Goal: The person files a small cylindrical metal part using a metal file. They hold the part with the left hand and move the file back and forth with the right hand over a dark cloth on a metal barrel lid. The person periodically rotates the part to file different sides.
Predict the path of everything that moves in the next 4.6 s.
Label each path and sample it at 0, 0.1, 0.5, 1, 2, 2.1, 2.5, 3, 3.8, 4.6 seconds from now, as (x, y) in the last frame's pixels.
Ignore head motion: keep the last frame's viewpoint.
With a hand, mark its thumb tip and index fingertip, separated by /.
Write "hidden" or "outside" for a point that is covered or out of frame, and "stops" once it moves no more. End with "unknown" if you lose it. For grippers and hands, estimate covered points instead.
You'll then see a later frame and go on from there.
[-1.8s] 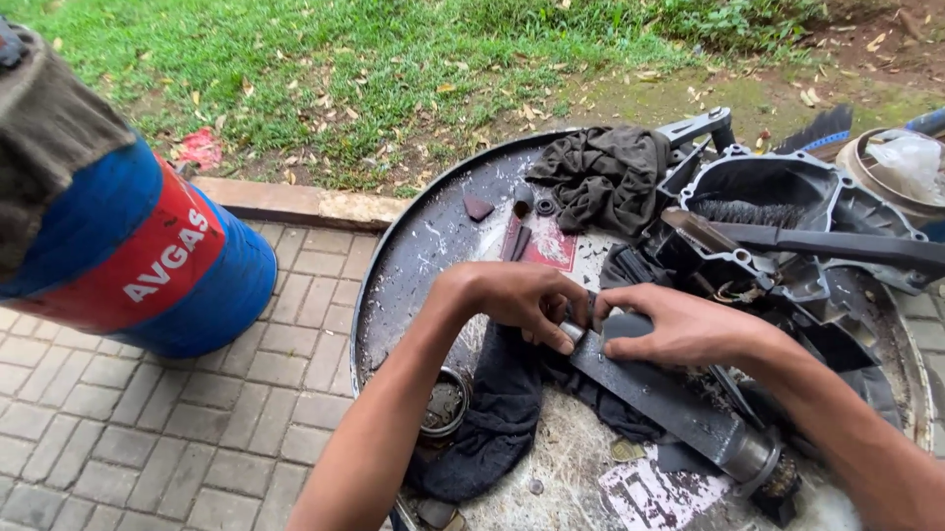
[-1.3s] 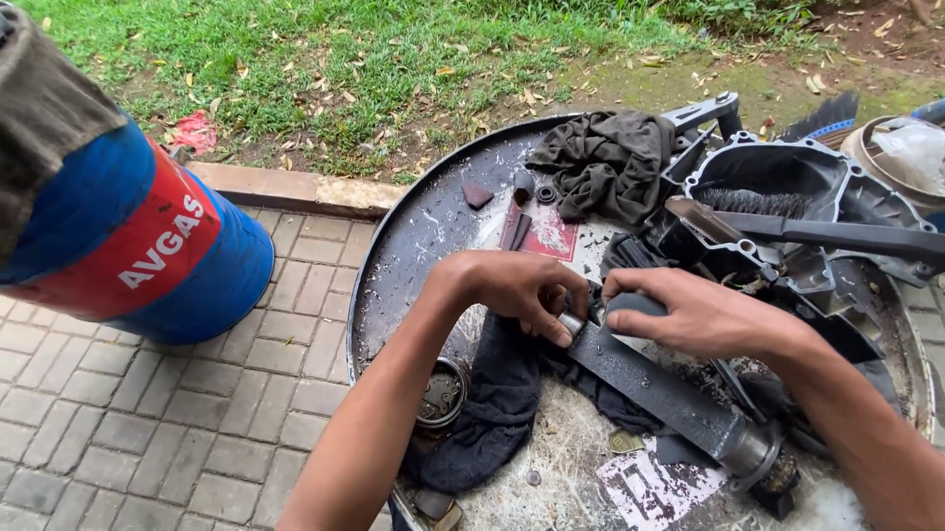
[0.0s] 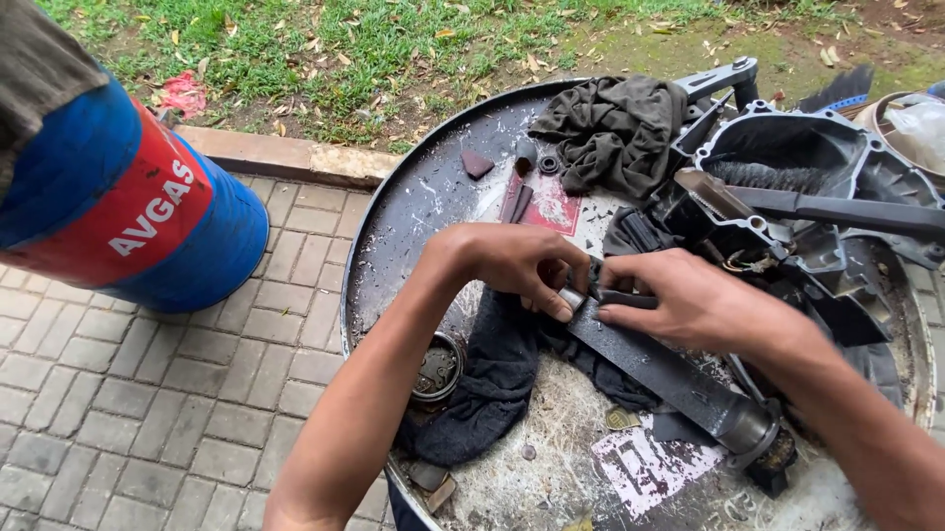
right hand: (600, 320)/(601, 310) (604, 318)/(613, 310) (590, 317)/(584, 292) (606, 320)/(617, 313) (599, 306)/(603, 311) (587, 310)/(588, 303) (594, 319)/(580, 300) (596, 323)/(578, 300) (597, 314)/(586, 310) (596, 322)/(609, 315)

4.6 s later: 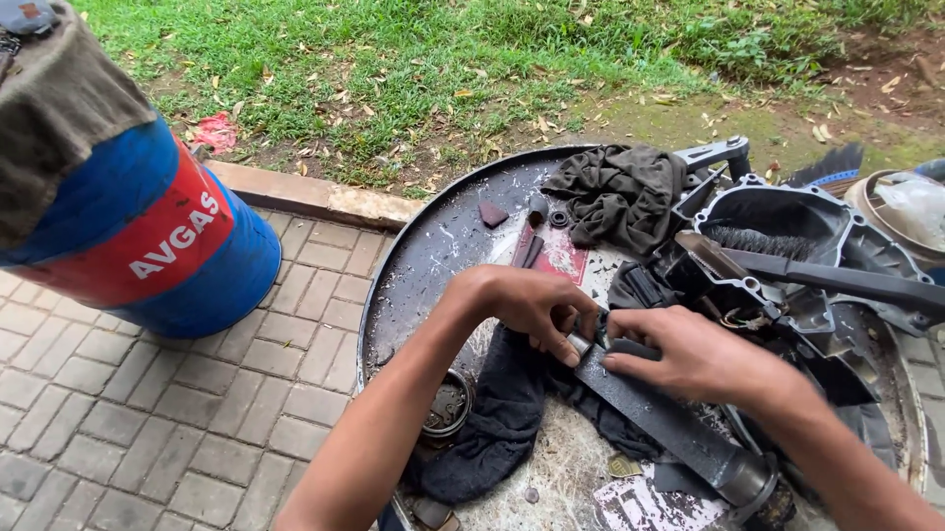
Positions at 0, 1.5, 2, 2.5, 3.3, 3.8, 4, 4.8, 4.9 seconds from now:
folded dark grey sandpaper: (633, 350) (657, 380) (652, 355) (631, 361) (616, 364) (633, 352) (610, 364) (635, 358) (632, 359)
left hand: (572, 366)/(583, 348) (615, 332)/(568, 343) (580, 361)/(580, 345) stops
right hand: (601, 367)/(614, 362) (623, 371)/(630, 368) (625, 370)/(615, 347) (601, 383)/(590, 367) (596, 386)/(588, 355) (610, 372)/(614, 333) (591, 378)/(593, 343) (603, 379)/(646, 361) (604, 379)/(642, 364)

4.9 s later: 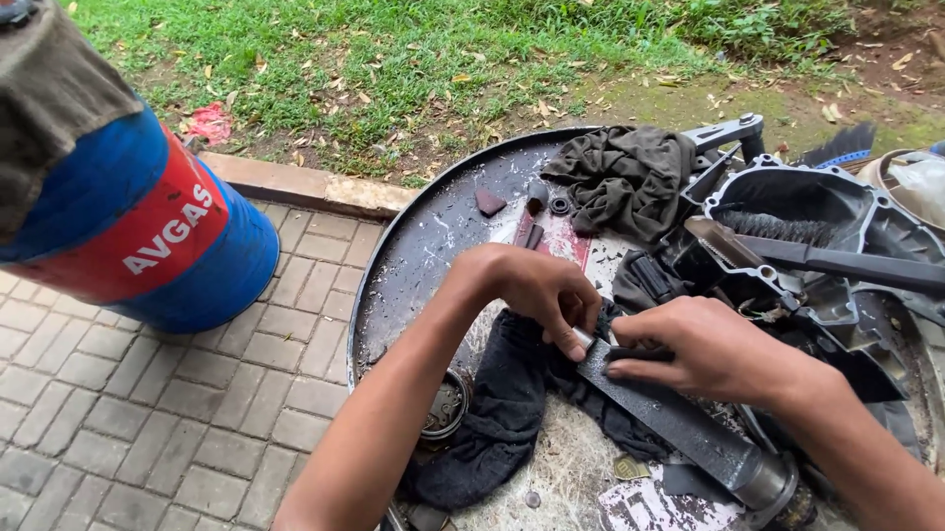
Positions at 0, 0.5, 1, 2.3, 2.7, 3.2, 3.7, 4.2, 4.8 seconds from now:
folded dark grey sandpaper: (639, 354) (625, 354) (647, 356) (627, 364) (626, 361) (635, 358) (646, 349) (640, 365) (618, 370)
right hand: (609, 375)/(649, 359) (594, 376)/(633, 360) (621, 376)/(628, 363) (602, 381)/(612, 367) (601, 380)/(613, 364) (605, 377)/(618, 364) (610, 366)/(620, 359) (625, 381)/(623, 368) (616, 384)/(611, 361)

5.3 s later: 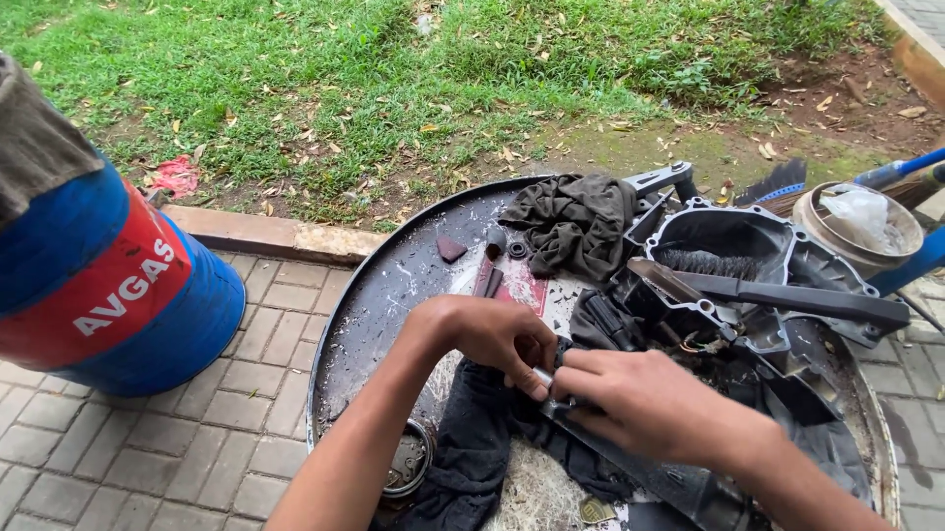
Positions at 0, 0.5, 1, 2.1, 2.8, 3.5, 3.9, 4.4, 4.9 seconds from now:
folded dark grey sandpaper: (579, 404) (596, 401) (572, 409) (580, 394) (580, 394) (578, 400) (600, 381) (587, 378) (595, 440)
right hand: (574, 419)/(574, 402) (584, 418)/(583, 401) (568, 426)/(548, 399) (569, 414)/(562, 385) (566, 417)/(557, 393) (562, 410)/(564, 390) (574, 391)/(583, 376) (562, 394)/(562, 383) (614, 455)/(582, 416)

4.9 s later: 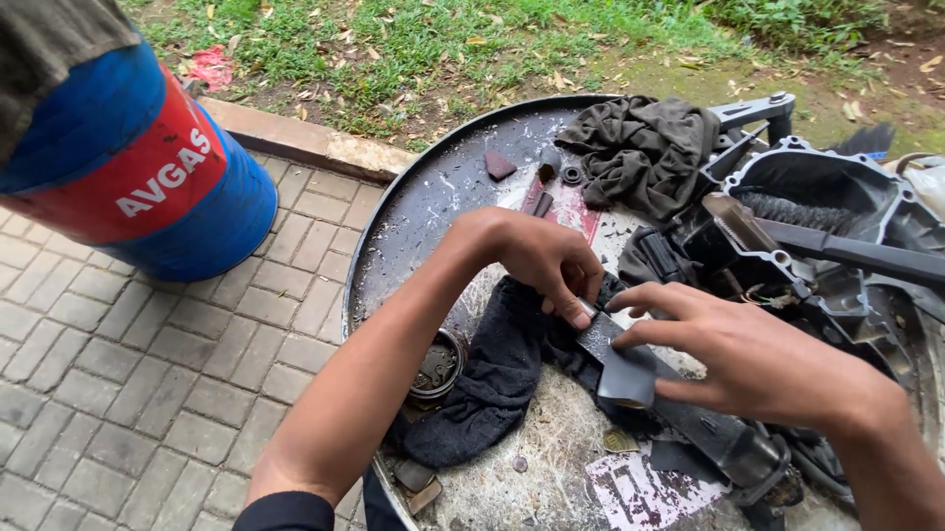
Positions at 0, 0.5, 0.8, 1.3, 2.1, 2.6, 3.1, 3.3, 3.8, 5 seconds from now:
folded dark grey sandpaper: (628, 378) (623, 363) (602, 359) (620, 366) (617, 341) (609, 339) (610, 371) (608, 338) (610, 365) (606, 364)
right hand: (645, 394)/(618, 353) (641, 338)/(611, 337) (629, 361)/(607, 338) (631, 357)/(609, 346) (642, 359)/(616, 351) (625, 351)/(608, 352) (629, 376)/(617, 380) (634, 342)/(610, 347) (627, 367)/(610, 378) (622, 362)/(606, 363)

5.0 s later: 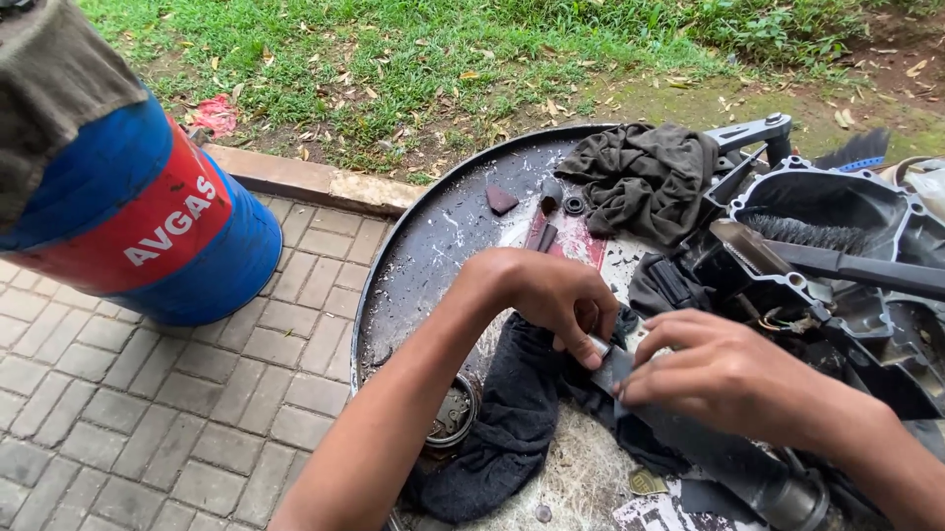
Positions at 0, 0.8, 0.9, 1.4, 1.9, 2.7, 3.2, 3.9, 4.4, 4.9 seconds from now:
folded dark grey sandpaper: (626, 400) (628, 377) (629, 375) (637, 403) (633, 354) (640, 358) (612, 406) (629, 354) (615, 399) (671, 327)
right hand: (643, 397)/(626, 399) (648, 389)/(631, 393) (650, 389)/(631, 386) (649, 407)/(634, 409) (650, 367)/(631, 361) (654, 381)/(633, 376) (634, 414)/(616, 415) (640, 378)/(621, 374) (625, 410)/(618, 415) (678, 341)/(655, 336)

